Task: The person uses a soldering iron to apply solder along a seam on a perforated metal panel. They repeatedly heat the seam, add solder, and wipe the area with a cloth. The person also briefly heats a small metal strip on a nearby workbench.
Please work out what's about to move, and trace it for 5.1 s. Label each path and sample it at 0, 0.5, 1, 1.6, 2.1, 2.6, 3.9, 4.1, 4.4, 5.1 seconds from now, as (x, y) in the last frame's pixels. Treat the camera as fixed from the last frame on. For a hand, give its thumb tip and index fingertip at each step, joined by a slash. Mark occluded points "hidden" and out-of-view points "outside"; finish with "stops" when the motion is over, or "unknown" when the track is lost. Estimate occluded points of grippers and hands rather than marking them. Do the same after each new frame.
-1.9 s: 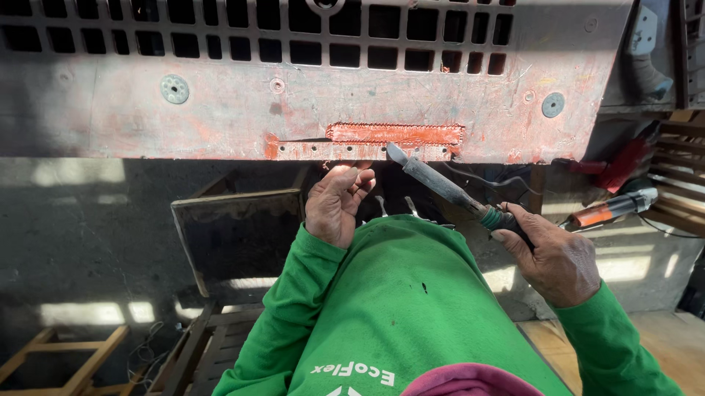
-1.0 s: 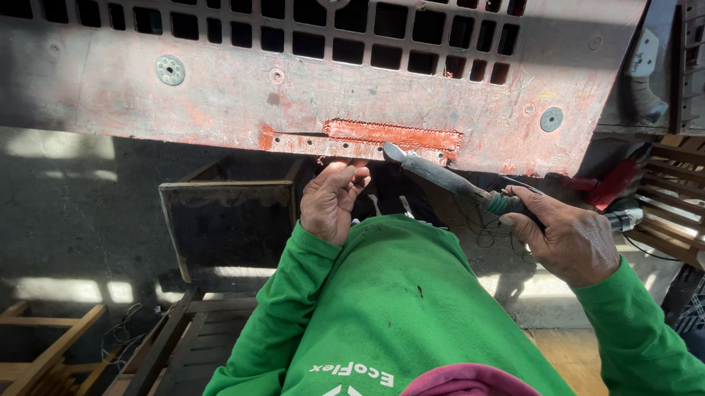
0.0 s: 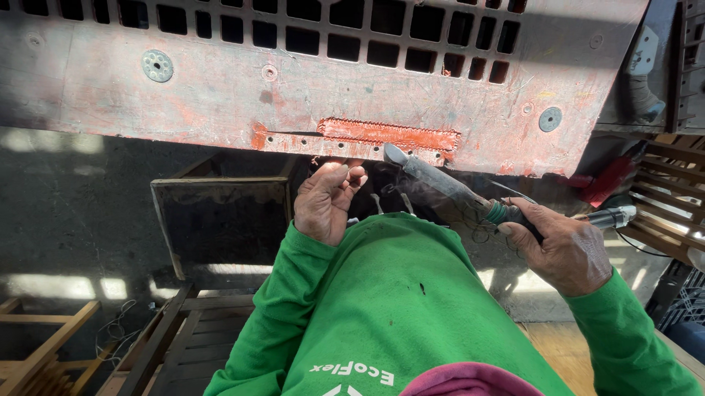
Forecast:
soldering iron with green handle: (465, 194) (465, 190) (461, 195) (453, 202) (435, 228) (427, 210) (393, 187) (394, 182) stops
left hand: (338, 168)/(340, 181) (337, 170)/(342, 179) (336, 170)/(340, 179) (340, 169)/(345, 174) (314, 168)/(319, 177) (296, 158)/(318, 163) (266, 142)/(316, 150) (266, 141)/(319, 152) (262, 148)/(312, 157) (252, 155)/(294, 170)
right hand: (504, 231)/(511, 199) (506, 225)/(513, 193) (500, 233)/(507, 201) (489, 244)/(494, 214) (442, 292)/(446, 275) (445, 282)/(456, 243) (426, 251)/(428, 189) (427, 251)/(430, 187) (439, 246)/(434, 184) (450, 250)/(445, 186)

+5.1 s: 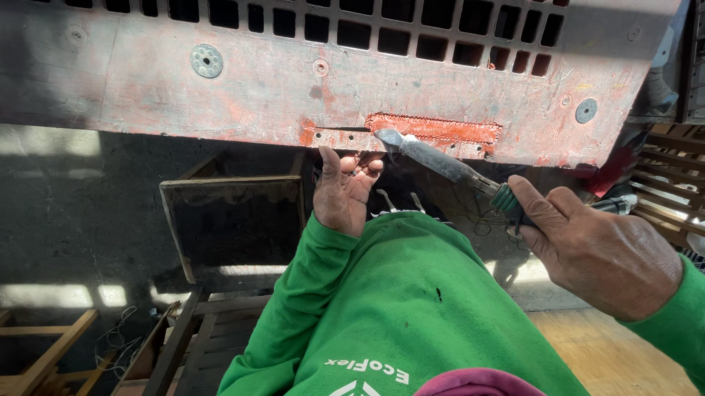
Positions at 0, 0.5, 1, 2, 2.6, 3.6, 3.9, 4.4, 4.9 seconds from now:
soldering iron with green handle: (466, 176) (460, 183) (461, 182) (465, 183) (464, 182) (457, 187) (458, 182) (463, 183) (464, 184)
left hand: (318, 152)/(356, 167) (319, 151)/(363, 163) (319, 150)/(360, 165) (317, 151)/(361, 164) (322, 148)/(366, 155) (318, 152)/(357, 168) stops
right hand: (527, 245)/(518, 181) (505, 246)/(502, 182) (516, 248)/(512, 186) (509, 253)/(510, 190) (507, 252)/(501, 185) (502, 254)/(499, 189) (499, 249)/(499, 184) (510, 252)/(508, 185) (512, 253)/(509, 187)

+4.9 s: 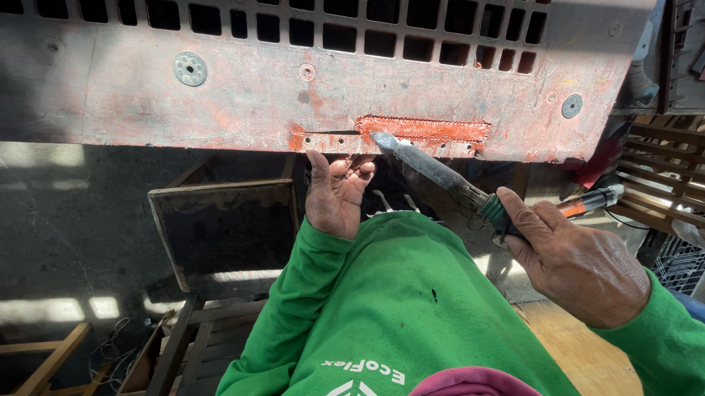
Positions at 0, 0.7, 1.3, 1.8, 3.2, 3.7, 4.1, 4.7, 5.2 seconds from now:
soldering iron with green handle: (456, 184) (465, 184) (457, 189) (446, 183) (459, 186) (473, 193) (468, 190) (468, 187) (463, 192)
right hand: (505, 252)/(501, 186) (520, 253)/(512, 190) (495, 256)/(496, 189) (491, 247)/(489, 181) (505, 251)/(502, 186) (515, 259)/(515, 195) (515, 254)/(512, 190) (521, 254)/(512, 188) (495, 264)/(505, 202)

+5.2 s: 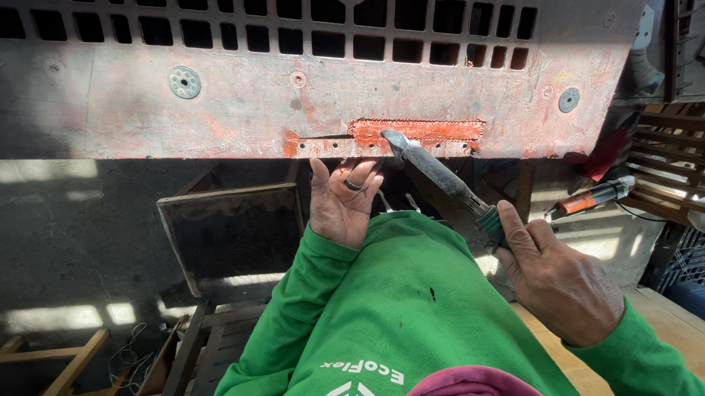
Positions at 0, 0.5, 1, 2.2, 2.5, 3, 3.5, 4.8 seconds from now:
left hand: (309, 164)/(342, 175) (317, 164)/(341, 165) (319, 164)/(343, 173) (316, 166)/(349, 164) (318, 164)/(351, 164) (316, 164)/(348, 165) (315, 165)/(350, 164) (316, 165)/(344, 170)
right hand: (497, 263)/(504, 200) (485, 257)/(490, 193) (499, 265)/(501, 199) (492, 259)/(490, 194) (497, 261)/(495, 196) (508, 262)/(505, 198) (508, 262)/(507, 197) (492, 261)/(493, 196)

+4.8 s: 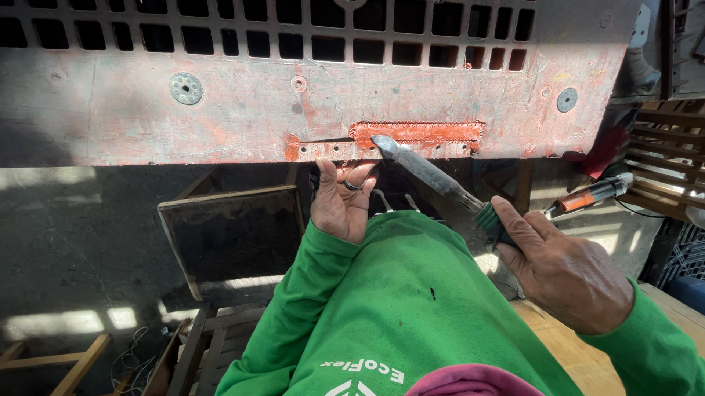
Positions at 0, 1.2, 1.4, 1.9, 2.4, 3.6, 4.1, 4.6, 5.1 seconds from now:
soldering iron with green handle: (454, 191) (469, 158) (506, 170) outside outside outside stops
small grey cloth: hidden hidden hidden hidden hidden outside outside outside (358, 133)
left hand: (318, 166)/(346, 170) (333, 165)/(350, 165) (343, 166)/(345, 165) (336, 162)/(344, 170) (408, 120)/(418, 122) (400, 58)/(399, 57) (411, 18)/(407, 13) (349, 128)/(360, 101) (326, 183)/(350, 151)
right hand: (494, 260)/(494, 195) (468, 242)/(479, 198) (508, 246)/(528, 206) outside outside outside outside outside (372, 146)/(350, 144)

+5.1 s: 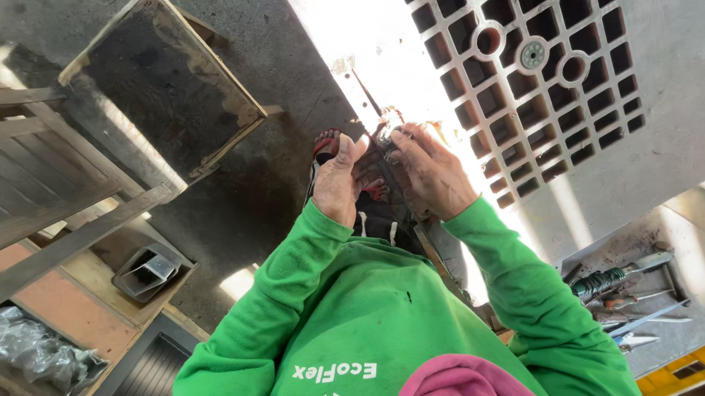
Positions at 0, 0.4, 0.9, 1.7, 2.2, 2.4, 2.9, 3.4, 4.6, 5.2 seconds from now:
small grey cloth: (388, 134) (404, 164) (397, 147) (434, 235) (475, 268) (521, 277) (641, 258) stops
thin reddish strip: hidden hidden hidden hidden (592, 299) (592, 299) (592, 299) (610, 299) (433, 224) (406, 144)
left hand: (341, 140)/(375, 140) (341, 135)/(372, 133) (339, 126)/(351, 126) (430, 196)/(434, 173) (510, 293)/(508, 287) (600, 340)/(607, 335) outside (639, 395)/outside (521, 297)/(517, 289) (448, 167)/(449, 158)
right hand: (403, 157)/(393, 137) (414, 175)/(404, 160) (399, 153)/(387, 146) (488, 254)/(485, 244) (572, 329)/(565, 319) (594, 358)/(591, 348) (625, 392)/(626, 387) (692, 378)/(694, 380) (521, 323)/(524, 311) (485, 204)/(490, 202)

